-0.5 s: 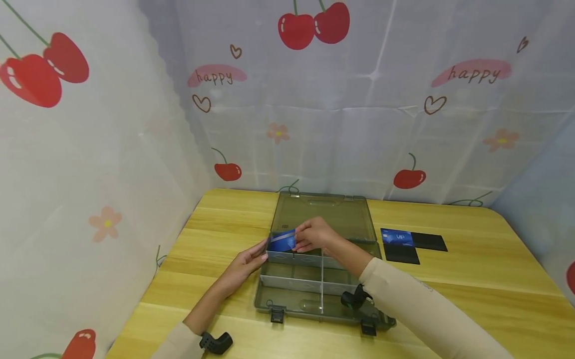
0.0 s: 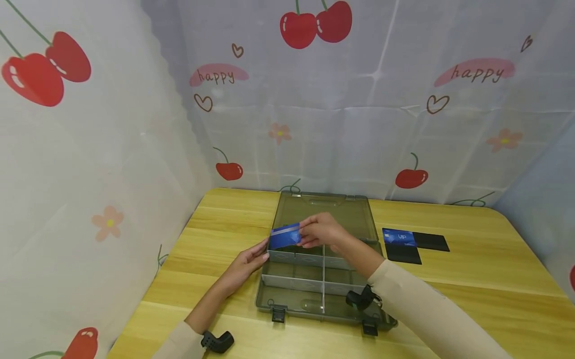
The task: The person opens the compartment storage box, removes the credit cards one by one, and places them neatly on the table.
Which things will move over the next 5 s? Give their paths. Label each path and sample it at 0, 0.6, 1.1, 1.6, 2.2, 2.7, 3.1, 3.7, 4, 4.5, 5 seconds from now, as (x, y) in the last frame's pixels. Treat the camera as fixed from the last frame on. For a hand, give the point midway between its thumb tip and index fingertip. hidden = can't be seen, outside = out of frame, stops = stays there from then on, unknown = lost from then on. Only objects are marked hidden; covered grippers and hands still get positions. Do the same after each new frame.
blue credit card with silver stripe: (286, 236) (290, 235) (295, 238) (307, 242) (330, 240) (352, 237) (365, 232) (387, 227) (396, 226) (409, 226) (419, 230)
right hand: (301, 230) (307, 229) (313, 232) (324, 235) (347, 234) (368, 232) (384, 227) (406, 223) (417, 224) (430, 224) (438, 227)

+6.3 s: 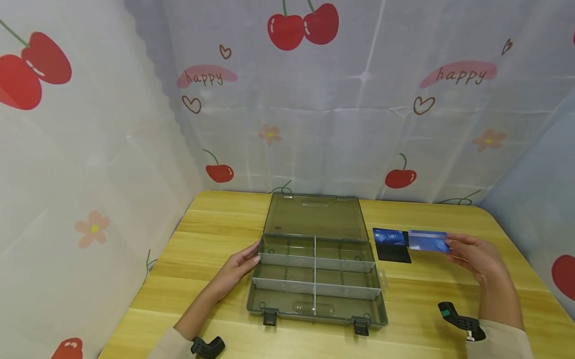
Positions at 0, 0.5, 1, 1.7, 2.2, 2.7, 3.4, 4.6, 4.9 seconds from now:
blue credit card with silver stripe: (429, 241) (433, 248) (433, 256) (432, 258) (430, 257) stops
right hand: (447, 239) (450, 246) (449, 252) (448, 254) (446, 257) unknown

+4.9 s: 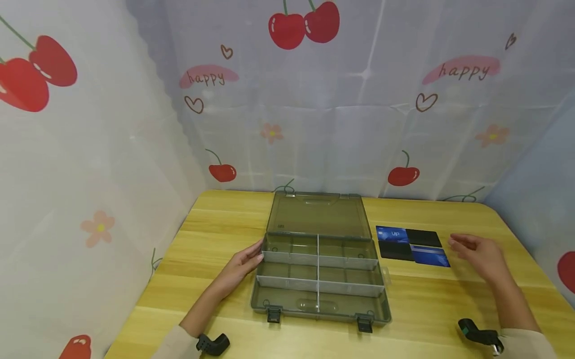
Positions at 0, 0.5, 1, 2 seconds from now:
right hand: (454, 239) (441, 259) stops

